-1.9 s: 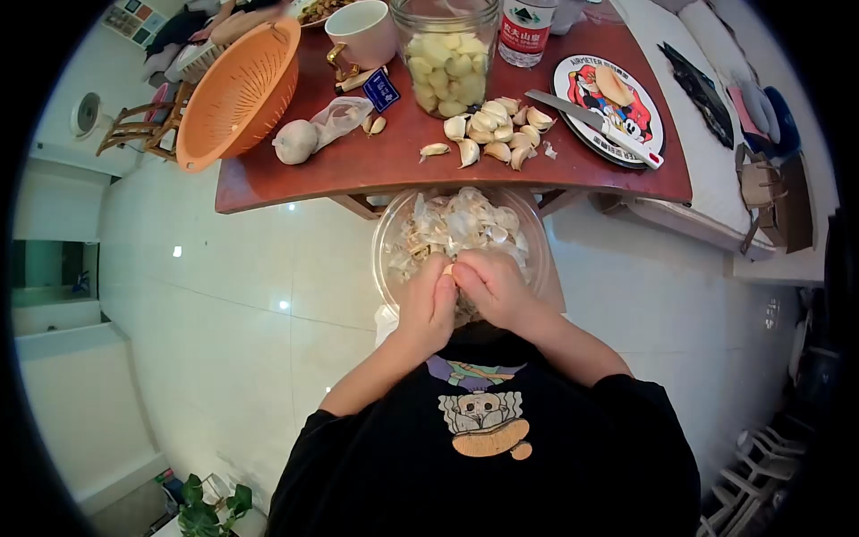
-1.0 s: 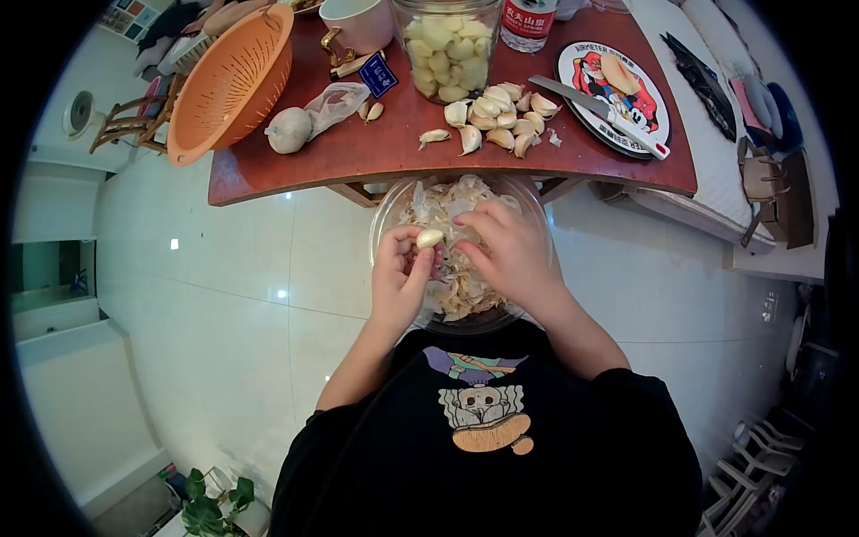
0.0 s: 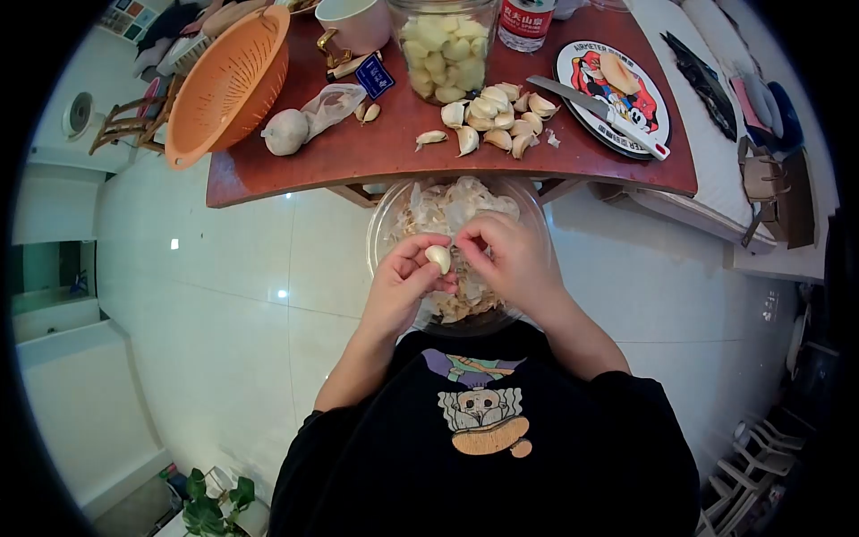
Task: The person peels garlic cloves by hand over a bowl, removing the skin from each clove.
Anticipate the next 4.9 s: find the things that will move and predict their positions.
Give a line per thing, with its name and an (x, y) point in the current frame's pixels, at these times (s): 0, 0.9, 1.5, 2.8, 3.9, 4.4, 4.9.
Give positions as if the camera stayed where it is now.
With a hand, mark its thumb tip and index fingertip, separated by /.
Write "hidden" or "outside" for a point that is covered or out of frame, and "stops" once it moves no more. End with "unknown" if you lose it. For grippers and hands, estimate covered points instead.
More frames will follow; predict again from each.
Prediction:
garlic clove: (439, 258) (448, 261) (441, 253) (441, 255) (427, 245) (436, 249) (439, 248)
left hand: (436, 263)/(443, 237) (449, 268)/(445, 248) (444, 265)/(441, 239) (440, 270)/(433, 224) (419, 255)/(423, 227) (431, 260)/(433, 234) (434, 259)/(435, 232)
right hand: (463, 245)/(464, 237) (461, 252)/(462, 244) (456, 265)/(457, 250) (458, 260)/(459, 250) (459, 250)/(460, 238) (450, 255)/(457, 242) (454, 254)/(461, 241)

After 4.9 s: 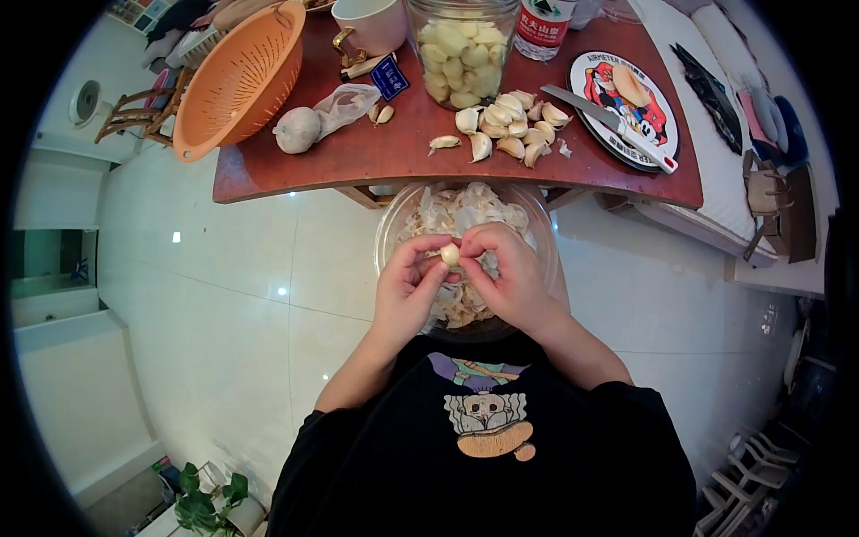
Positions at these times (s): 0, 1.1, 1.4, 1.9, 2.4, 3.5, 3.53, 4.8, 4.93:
garlic clove: (450, 254) (445, 247) (453, 254) (441, 248) (447, 255) (402, 188) (399, 169) hidden hidden
left hand: (443, 264)/(446, 237) (440, 256)/(439, 231) (447, 262)/(448, 238) (437, 256)/(436, 233) (447, 269)/(443, 239) (393, 202)/(382, 174) (393, 187)/(378, 156) (458, 237)/(460, 221) (457, 247)/(459, 231)
right hand: (464, 260)/(472, 247) (467, 252)/(468, 237) (465, 254)/(471, 244) (472, 253)/(476, 244) (464, 265)/(471, 255) (471, 267)/(475, 262) (471, 265)/(475, 260) (573, 141)/(573, 122) (576, 128)/(573, 112)

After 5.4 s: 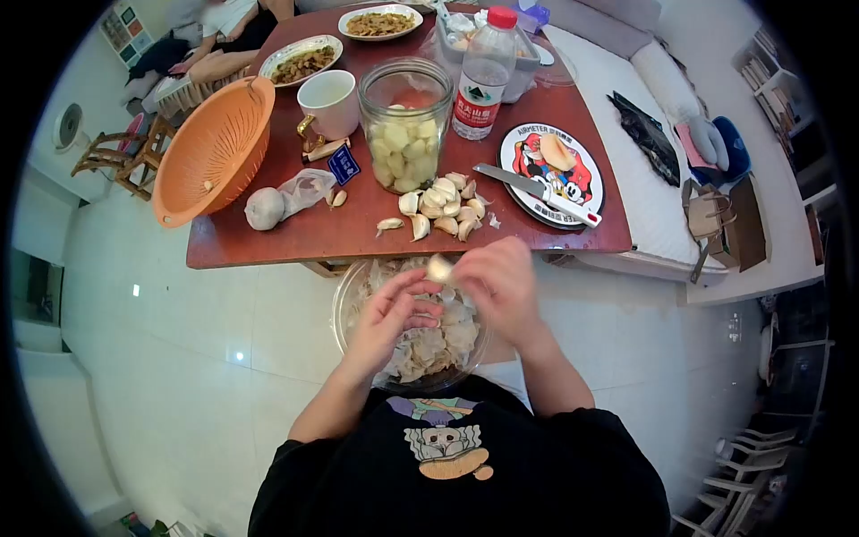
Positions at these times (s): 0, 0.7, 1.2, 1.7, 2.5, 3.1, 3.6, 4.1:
garlic clove: (439, 268) (382, 307) (399, 323) (405, 328) (403, 327) (413, 343) (389, 310) (395, 321)
left hand: (412, 296)/(426, 278) (387, 316)/(383, 294) (406, 338)/(401, 316) (406, 340)/(410, 323) (411, 339)/(409, 323) (426, 359)/(414, 342) (392, 319)/(396, 301) (400, 330)/(396, 307)
right hand: (465, 279)/(464, 273) (413, 322)/(411, 309) (409, 325)/(406, 314) (413, 332)/(413, 318) (413, 331)/(409, 324) (423, 340)/(420, 332) (433, 324)/(431, 318) (414, 323)/(413, 315)

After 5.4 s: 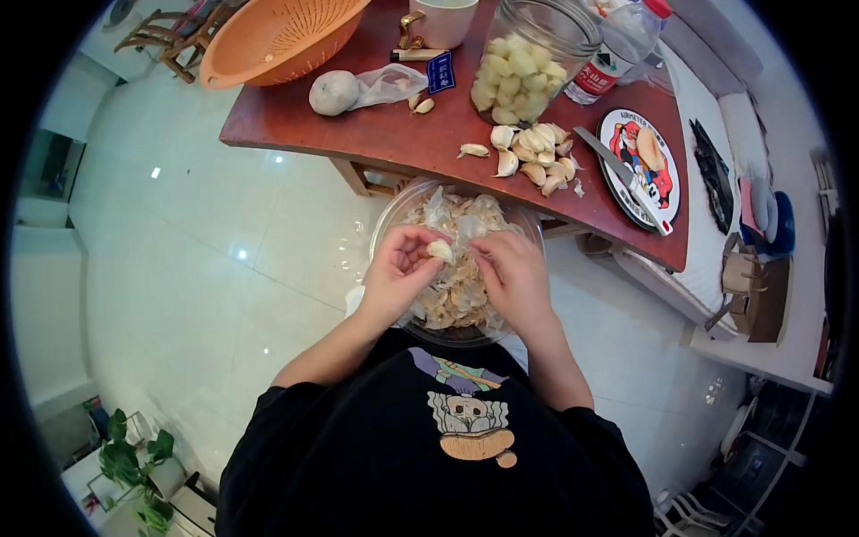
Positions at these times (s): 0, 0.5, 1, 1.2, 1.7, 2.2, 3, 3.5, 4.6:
garlic clove: (440, 250) (454, 263) (437, 240) (449, 252) (457, 264) (454, 257) (459, 266) (467, 265) (456, 267)
left hand: (438, 261)/(433, 239) (454, 274)/(456, 250) (432, 246)/(435, 222) (444, 265)/(446, 234) (456, 278)/(460, 247) (449, 268)/(455, 240) (454, 274)/(458, 249) (462, 280)/(463, 264) (452, 280)/(455, 254)
right hand: (481, 259)/(482, 249) (465, 273)/(473, 260) (471, 271)/(472, 258) (469, 263)/(470, 252) (473, 258)/(480, 256) (474, 262)/(475, 249) (475, 266)/(480, 261) (480, 254)/(486, 251) (469, 282)/(472, 269)

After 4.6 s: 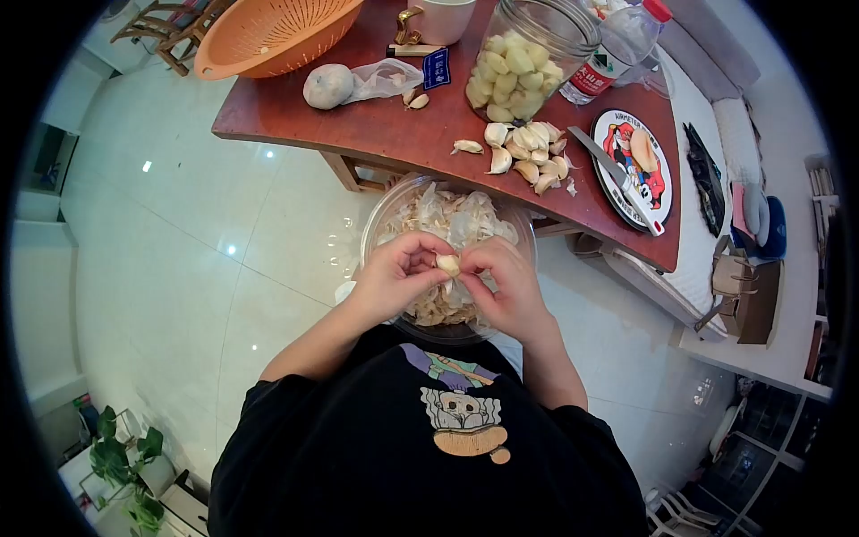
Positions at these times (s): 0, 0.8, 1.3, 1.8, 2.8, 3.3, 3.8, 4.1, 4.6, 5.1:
garlic clove: (448, 263) (453, 262) (474, 254) (488, 246) (469, 258) (462, 266) stops
left hand: (443, 277)/(447, 250) (434, 256)/(439, 251) (437, 258)/(435, 250) (443, 269)/(445, 245) stops
right hand: (461, 278)/(465, 265) (455, 276)/(462, 260) (481, 260)/(482, 245) (507, 234)/(488, 243) (475, 261)/(473, 250) (462, 272)/(468, 258) (461, 266)/(471, 257) (462, 269)/(466, 262) stops

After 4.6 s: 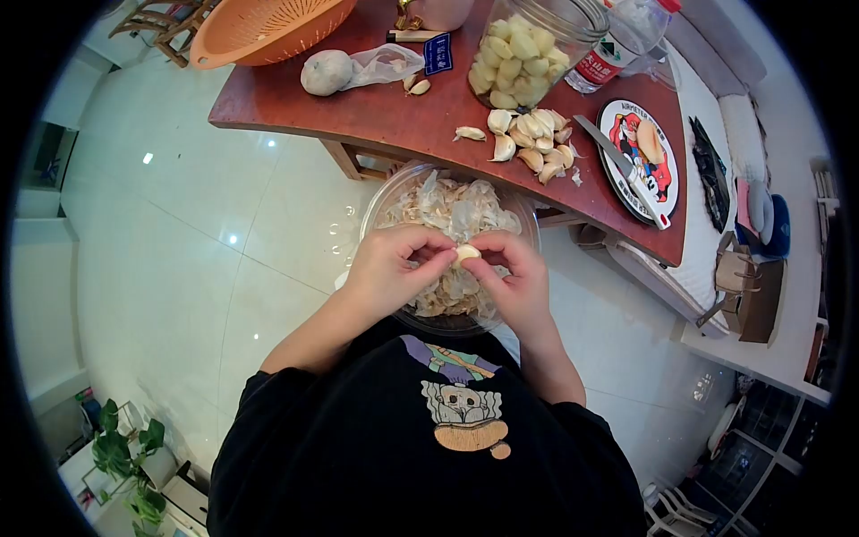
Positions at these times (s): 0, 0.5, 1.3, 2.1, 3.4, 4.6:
left hand: (448, 256)/(449, 248) (445, 254)/(447, 248) (444, 253)/(441, 246) (450, 247)/(451, 240) (442, 243)/(438, 233) (454, 246)/(451, 238)
right hand: (464, 262)/(470, 247) (461, 264)/(470, 248) (486, 246)/(479, 224) (466, 256)/(479, 243) (470, 252)/(478, 226) (483, 247)/(473, 227)

